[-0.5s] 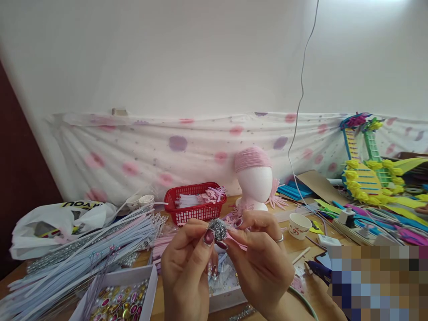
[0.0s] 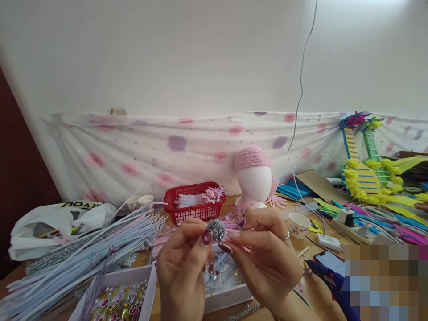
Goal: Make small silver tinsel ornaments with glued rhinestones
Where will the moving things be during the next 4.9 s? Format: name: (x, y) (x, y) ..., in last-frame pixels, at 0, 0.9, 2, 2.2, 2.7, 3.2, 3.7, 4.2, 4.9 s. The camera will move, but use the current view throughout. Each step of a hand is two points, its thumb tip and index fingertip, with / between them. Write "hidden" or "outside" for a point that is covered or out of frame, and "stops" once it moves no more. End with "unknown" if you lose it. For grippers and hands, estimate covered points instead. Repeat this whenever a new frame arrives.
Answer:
left hand: (207, 234)/(207, 232) (214, 228)/(214, 237) (210, 228)/(211, 234) (210, 229)/(210, 232) (211, 231)/(211, 237) (212, 233)/(214, 240) (208, 232)/(213, 239) (208, 230)/(212, 235) (208, 226)/(212, 235)
right hand: (232, 237)/(232, 238) (236, 230)/(230, 235) (232, 235)/(221, 233) (234, 235)/(224, 234) (233, 236)/(223, 236) (232, 236)/(223, 230) (226, 236)/(219, 232) stops

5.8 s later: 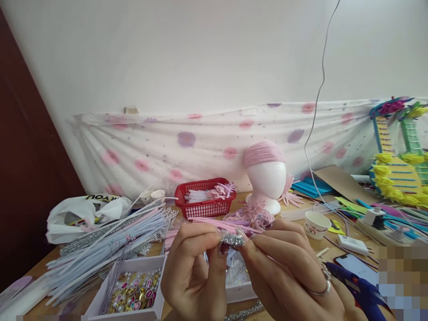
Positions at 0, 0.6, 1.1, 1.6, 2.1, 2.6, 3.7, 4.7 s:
small round silver tinsel ornament: (233, 239) (233, 242) (234, 243) (222, 210) (221, 210) (217, 210) (226, 208) (226, 216)
left hand: (219, 239)/(225, 242) (220, 241)/(226, 245) (221, 241)/(228, 248) (217, 212)/(217, 216) (214, 215)/(218, 220) (208, 217)/(213, 216) (220, 215)/(223, 216) (218, 208)/(220, 214)
right hand: (250, 248)/(239, 252) (250, 250)/(241, 252) (249, 254)/(242, 255) (234, 217)/(229, 221) (232, 219)/(221, 209) (222, 223)/(220, 208) (232, 210)/(229, 209) (227, 221)/(227, 220)

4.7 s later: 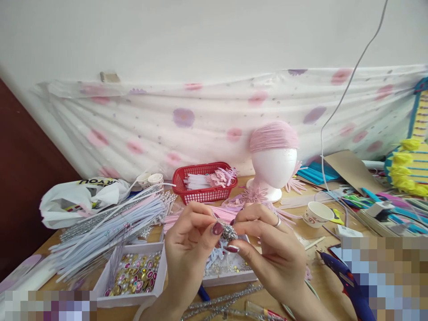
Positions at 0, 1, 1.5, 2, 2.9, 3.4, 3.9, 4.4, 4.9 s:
small round silver tinsel ornament: (227, 233) (232, 239) (230, 242) (239, 212) (235, 228) (233, 243) (230, 250) (226, 238) (227, 260)
left hand: (219, 223)/(220, 230) (228, 239)/(224, 238) (224, 239)/(218, 240) (150, 194)/(154, 205) (223, 243)/(226, 212) (237, 251)/(245, 230) (239, 261)/(246, 243) (234, 244)/(230, 228) (228, 277)/(243, 242)
right hand: (229, 240)/(229, 239) (241, 229)/(231, 237) (236, 235)/(232, 243) (244, 216)/(244, 223) (239, 233)/(239, 238) (236, 245)/(236, 249) (233, 254)/(238, 261) (230, 243)/(227, 243) (231, 266)/(233, 262)

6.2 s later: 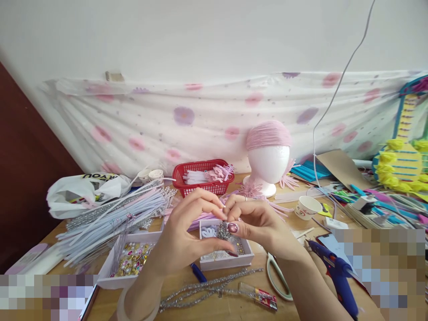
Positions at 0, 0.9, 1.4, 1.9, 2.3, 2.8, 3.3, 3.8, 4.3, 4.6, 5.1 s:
small round silver tinsel ornament: (225, 230) (221, 227) (225, 220) (226, 220) (228, 213) (224, 211) (225, 224) (222, 219) (219, 215) (217, 231) (175, 295)
left hand: (241, 252)/(228, 218) (231, 234)/(229, 222) (225, 221)/(234, 213) (219, 219)/(233, 213) (222, 217)/(232, 208) (222, 217)/(231, 205) (236, 240)/(231, 213) (225, 221)/(224, 215) (223, 216)/(219, 214) (220, 234)/(222, 225) (173, 307)/(180, 290)
right hand: (227, 226)/(229, 234) (222, 224)/(230, 235) (228, 215)/(233, 225) (228, 214)/(233, 224) (228, 213)/(230, 224) (228, 213)/(227, 224) (229, 215)/(234, 228) (229, 217)/(228, 222) (232, 205)/(235, 218) (276, 199)/(277, 225) (266, 279)/(275, 304)

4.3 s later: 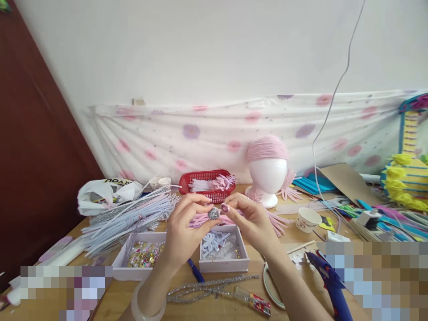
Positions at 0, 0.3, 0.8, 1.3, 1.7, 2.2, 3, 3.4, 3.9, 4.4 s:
small round silver tinsel ornament: (213, 214) (210, 225) (175, 284) (140, 297) (122, 301) stops
silver tinsel pipe cleaner: hidden hidden (194, 297) (194, 297) (194, 297) (194, 297) (194, 297) (216, 307) (215, 316) (218, 312)
left hand: (217, 216)/(213, 213) (213, 228)/(214, 220) (173, 292)/(179, 278) (140, 305)/(140, 291) (157, 305)/(163, 289) (165, 301)/(170, 288) (162, 300)/(170, 298) outside/(211, 316) outside (198, 307)/outside
right hand: (223, 205)/(226, 218) (253, 200)/(258, 224) (250, 271)/(260, 298) (227, 296)/(220, 296) (225, 286)/(222, 292) (226, 289)/(224, 294) (251, 301)/(249, 306) (223, 319)/(214, 299) outside outside

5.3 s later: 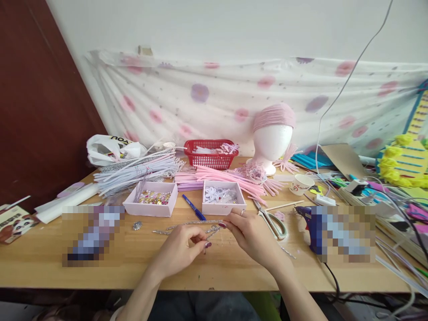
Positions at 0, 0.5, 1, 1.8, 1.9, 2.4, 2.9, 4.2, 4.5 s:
silver tinsel pipe cleaner: (246, 237) (243, 252) (255, 249) (254, 247) (252, 248) (257, 253) (268, 257) (255, 227) (252, 223)
left hand: (207, 241)/(206, 252) (203, 219)/(201, 225) (200, 237)/(203, 243) (205, 230)/(204, 238) (202, 226)/(202, 232) (203, 231)/(204, 237) (209, 250)/(212, 255) (208, 246)/(210, 252) (204, 243)/(211, 250)
right hand: (225, 219)/(224, 228) (212, 237)/(212, 252) (226, 235)/(226, 244) (225, 232)/(224, 241) (220, 235)/(219, 245) (222, 237)/(218, 245) (222, 250)/(220, 260) (222, 243)/(220, 250) (223, 236)/(221, 246)

